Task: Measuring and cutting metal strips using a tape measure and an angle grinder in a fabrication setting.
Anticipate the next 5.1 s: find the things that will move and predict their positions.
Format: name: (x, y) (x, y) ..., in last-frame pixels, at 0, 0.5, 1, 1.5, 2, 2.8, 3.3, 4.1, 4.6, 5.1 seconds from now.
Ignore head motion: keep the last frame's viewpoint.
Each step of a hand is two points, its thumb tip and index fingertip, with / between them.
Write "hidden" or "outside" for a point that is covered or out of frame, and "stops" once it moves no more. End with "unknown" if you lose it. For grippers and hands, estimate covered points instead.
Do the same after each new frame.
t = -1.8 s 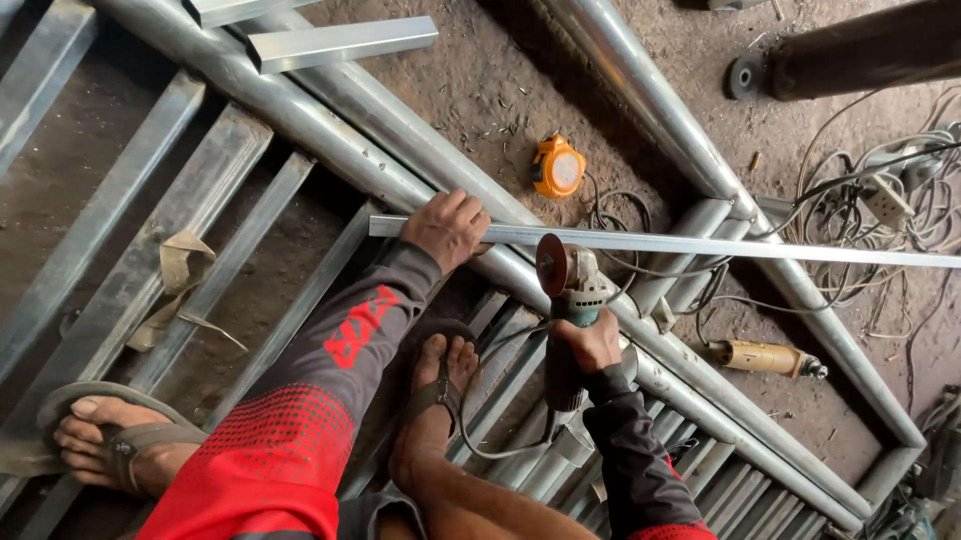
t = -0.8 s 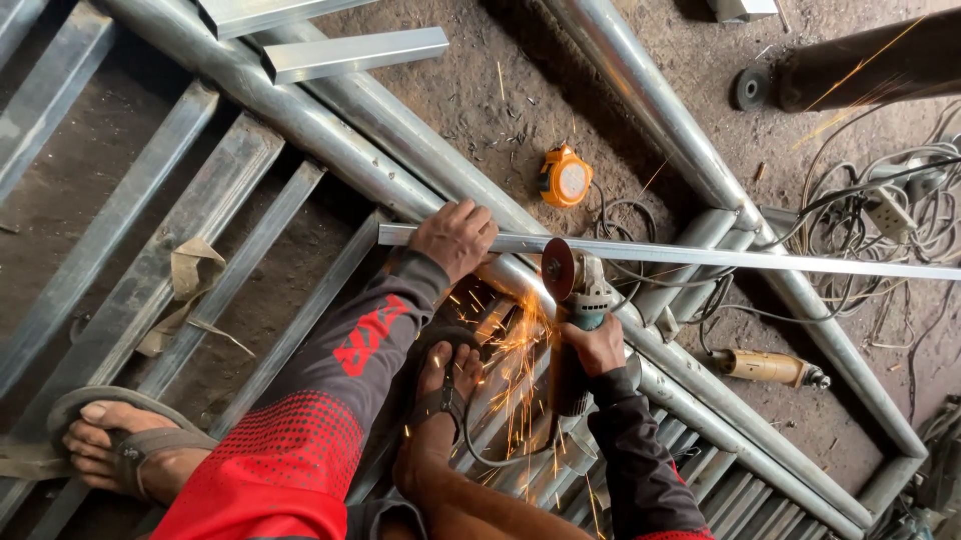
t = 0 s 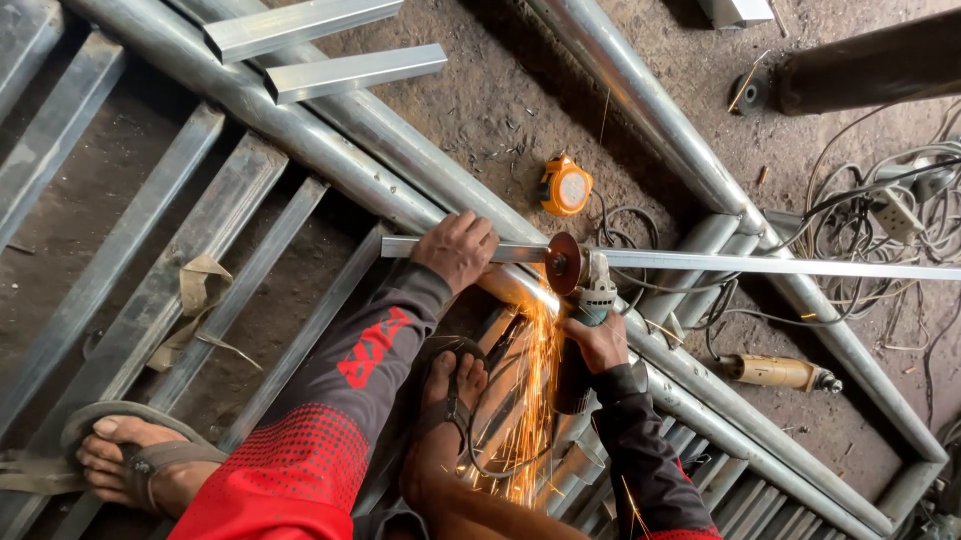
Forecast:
teal angle grinder with red disc: (586, 315) (585, 313) (584, 320) (585, 318) (586, 314) (589, 341) (585, 331) (586, 323) (589, 309) (590, 310)
left hand: (485, 236)/(478, 251) (485, 239)/(478, 249) (486, 241)/(476, 252) (484, 241)/(478, 251) (485, 239)/(477, 251) (506, 267)/(493, 244) (508, 256)/(497, 241) (505, 252)/(496, 241) (505, 233)/(496, 243) (497, 230)/(495, 243)
right hand: (540, 320)/(572, 316) (538, 320)/(565, 319) (575, 313)/(579, 319) (547, 325)/(570, 322) (548, 325)/(568, 325) (552, 344)/(580, 335) (553, 339)/(577, 335) (550, 331)/(574, 331) (552, 313)/(578, 315) (548, 320)/(573, 320)

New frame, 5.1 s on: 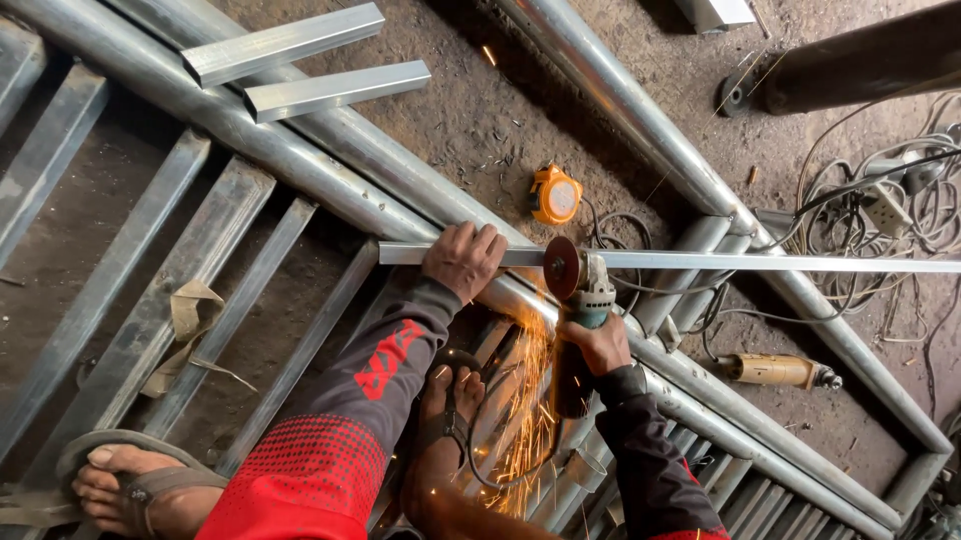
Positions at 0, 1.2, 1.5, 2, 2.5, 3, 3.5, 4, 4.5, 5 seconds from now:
teal angle grinder with red disc: (584, 316) (583, 321) (585, 319) (583, 316) (601, 344) (605, 374) (597, 341) (597, 334) (599, 322) (600, 319)
long silver square metal tube: (670, 260) (666, 263) (669, 263) (670, 264) (671, 278) (670, 266) (688, 259) stops
left hand: (487, 241)/(486, 253) (488, 243)/(484, 255) (488, 244)/(484, 256) (491, 244)/(486, 256) (495, 288)/(491, 273) (488, 283)/(475, 268) (514, 261)/(503, 258) (508, 253)/(505, 258) stops
right hand: (542, 328)/(567, 327) (547, 334)/(569, 333) (546, 331)/(570, 333) (550, 330)/(569, 328) (572, 350)/(589, 341) (572, 378)/(590, 368) (563, 347)/(587, 343) (559, 341)/(581, 340) (571, 325)/(590, 331) (574, 322)/(597, 326)

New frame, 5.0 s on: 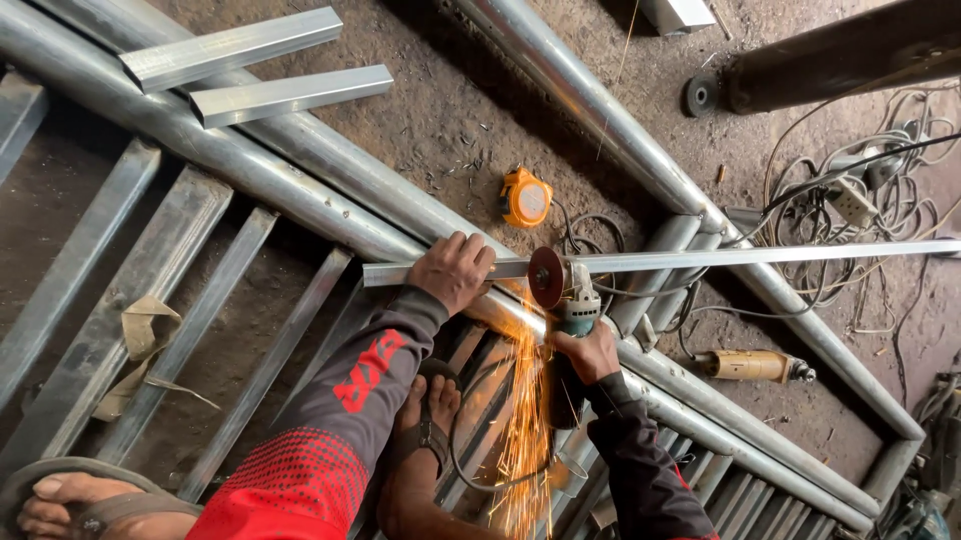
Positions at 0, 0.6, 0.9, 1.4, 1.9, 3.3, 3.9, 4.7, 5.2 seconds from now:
teal angle grinder with red disc: (572, 324) (573, 322) (572, 330) (570, 332) (572, 317) (569, 352) (562, 344) (563, 331) (565, 335)
left hand: (475, 257)/(474, 267) (478, 257)/(473, 268) (479, 260)/(474, 269) (479, 270)/(474, 268) (483, 266)/(476, 267) (476, 277)/(475, 265) (472, 262)/(474, 270) stops
right hand: (546, 328)/(570, 331) (540, 332)/(556, 333) (548, 342)/(566, 341) (537, 346)/(554, 345) (543, 329)/(568, 332) (541, 357)/(562, 349) (529, 349)/(555, 349) stops

